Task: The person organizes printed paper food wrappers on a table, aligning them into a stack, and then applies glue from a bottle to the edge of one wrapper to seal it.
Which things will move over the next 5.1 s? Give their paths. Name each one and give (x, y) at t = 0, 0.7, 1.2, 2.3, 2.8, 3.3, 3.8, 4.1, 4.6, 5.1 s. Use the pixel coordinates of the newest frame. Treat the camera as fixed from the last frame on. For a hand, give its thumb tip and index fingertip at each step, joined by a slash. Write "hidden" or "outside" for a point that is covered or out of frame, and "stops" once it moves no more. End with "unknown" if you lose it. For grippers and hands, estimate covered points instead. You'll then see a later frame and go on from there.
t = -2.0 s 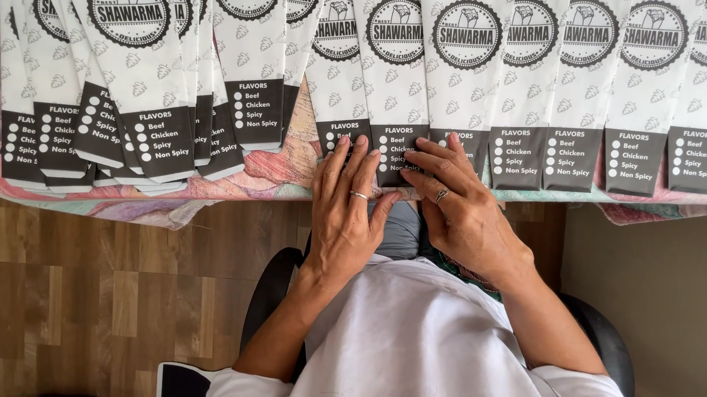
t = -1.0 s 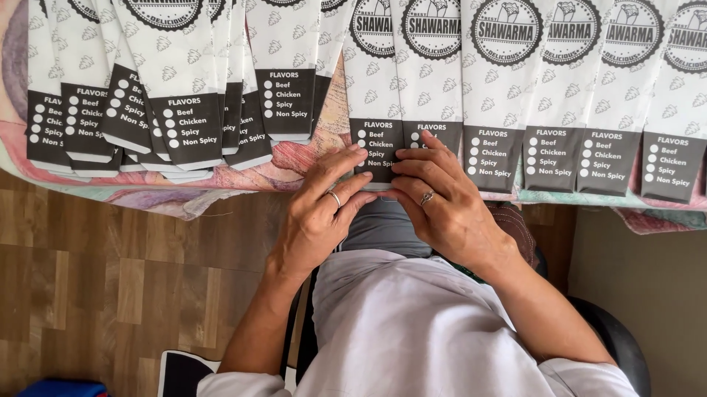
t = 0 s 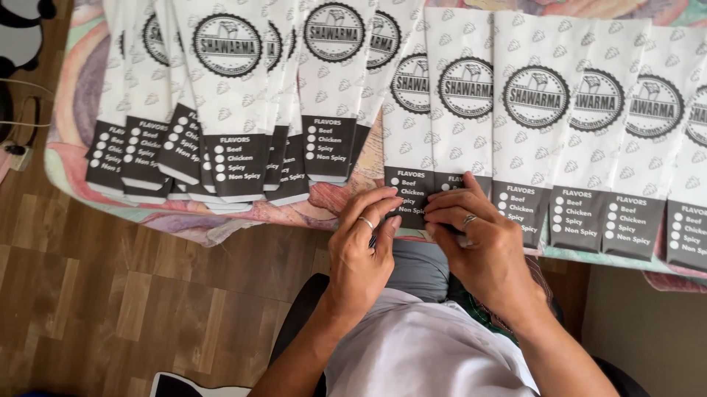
printed shawarma wrapper: (331, 75) (331, 75) (331, 75) (296, 66) (360, 118) (356, 123) stops
printed shawarma wrapper: (377, 77) (377, 77) (377, 77) (377, 77) (377, 77) (377, 77) (377, 77) (377, 77) (377, 77) (286, 79)
left hand: (393, 210)/(399, 199) (383, 212)/(402, 201) (362, 149)/(327, 99) (327, 151)/(316, 116) (362, 186)/(375, 142) (361, 215)/(353, 195) (342, 229)/(341, 217) (338, 223)/(340, 220) (331, 212)/(340, 211) (287, 148)/(265, 116)
right hand: (428, 221)/(425, 221) (420, 226)/(419, 215) (422, 231)/(422, 221) (420, 234)/(419, 223) (421, 235)/(414, 219) (412, 238)/(396, 222) (354, 236)/(361, 224) (361, 230)/(361, 226) (363, 215)/(363, 218) (372, 217)/(365, 218)

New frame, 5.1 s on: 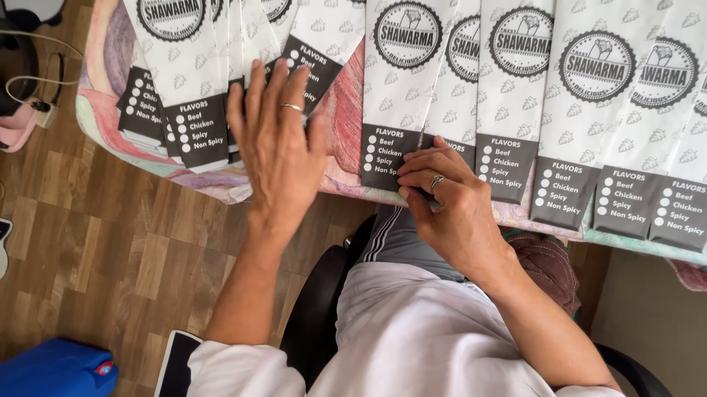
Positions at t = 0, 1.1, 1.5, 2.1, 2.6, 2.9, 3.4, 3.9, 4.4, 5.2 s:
printed shawarma wrapper: (326, 31) (335, 70) (334, 79) (333, 82) (333, 84) (334, 86) (335, 83) (333, 82) (334, 75) (334, 75)
left hand: (321, 107)/(302, 69) (336, 155)/(341, 131) (316, 178)/(322, 160) (313, 168)/(315, 170) (312, 174)/(313, 173) (312, 168)/(310, 172) (331, 168)/(313, 155) (301, 168)/(315, 159) (285, 63)/outside (266, 92)/outside
right hand: (405, 183)/(399, 184) (401, 188)/(392, 181) (345, 194)/(349, 184) (336, 174)/(337, 182) (332, 179)/(339, 180) (337, 171)/(342, 179) (341, 172)/(344, 173) (355, 175)/(349, 178) (358, 177)/(349, 182) (351, 178)/(340, 186)

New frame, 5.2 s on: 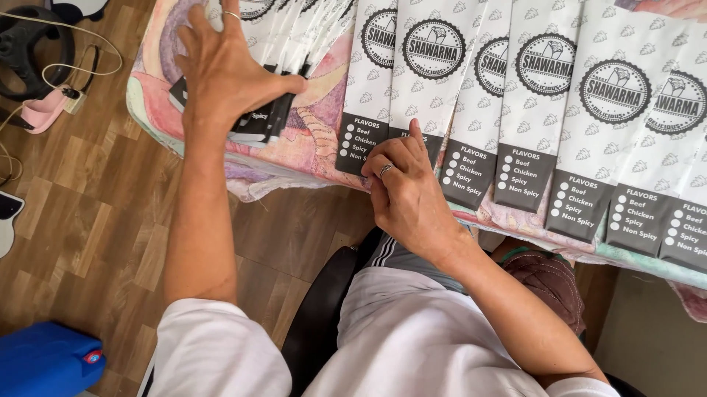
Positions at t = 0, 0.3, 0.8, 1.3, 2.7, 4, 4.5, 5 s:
pile of shawarma wrappers: (254, 50) (255, 43) (252, 39) (230, 37) (223, 46) (223, 46) hidden hidden
printed shawarma wrapper: hidden hidden hidden (311, 29) (320, 67) (324, 61) hidden hidden
left hand: (306, 88)/outside (297, 87)/outside (293, 82)/outside (291, 66)/outside (290, 157)/(291, 142) (286, 144)/(284, 126) unknown
right hand: (380, 173)/(370, 178) (377, 171)/(369, 176) (378, 170)/(370, 175) (380, 169)/(367, 171) (295, 162)/(315, 158) (324, 168)/(319, 158) (555, 168)/(595, 138) outside

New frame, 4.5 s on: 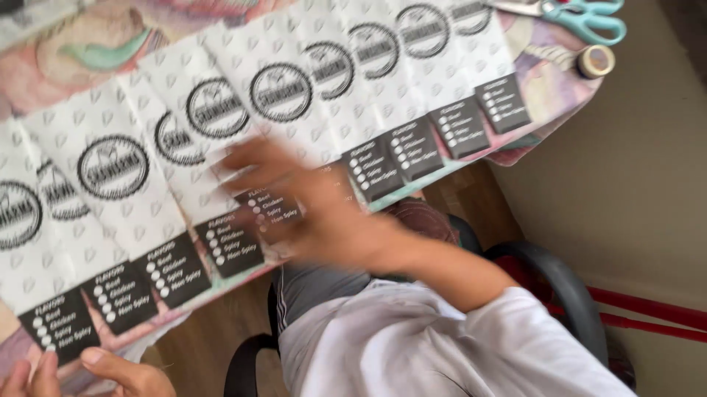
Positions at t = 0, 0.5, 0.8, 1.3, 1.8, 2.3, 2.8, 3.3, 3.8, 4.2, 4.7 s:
white glue bottle with red label: hidden outside outside (665, 51) (591, 105) (583, 113) (584, 112) (577, 115) (609, 110) (597, 107) (593, 108)
right hand: (239, 223)/(227, 193) outside outside (650, 70)/(666, 53) (579, 121)/(603, 102) (571, 128)/(597, 113) (573, 126)/(598, 115) (566, 128)/(597, 113) (595, 125)/(626, 108) (581, 121)/(609, 107) (578, 121)/(605, 107)

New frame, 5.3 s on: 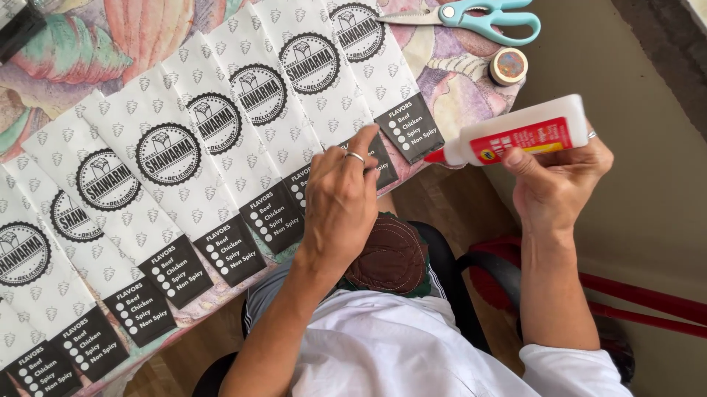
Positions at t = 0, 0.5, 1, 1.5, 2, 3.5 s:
white glue bottle with red label: (515, 136) (444, 166) (452, 160) (458, 153) (460, 148) (535, 201)
left hand: (376, 170)/(374, 126) (370, 202)/(367, 139) (351, 199)/(362, 142) (384, 195)/(362, 138) (379, 186)/(363, 136) (384, 182)/(367, 144)
right hand: (505, 151)/(531, 146) (435, 186)/(461, 174) (435, 176)/(467, 168) (456, 157)/(469, 137) (454, 155)/(467, 146) (512, 213)/(544, 205)

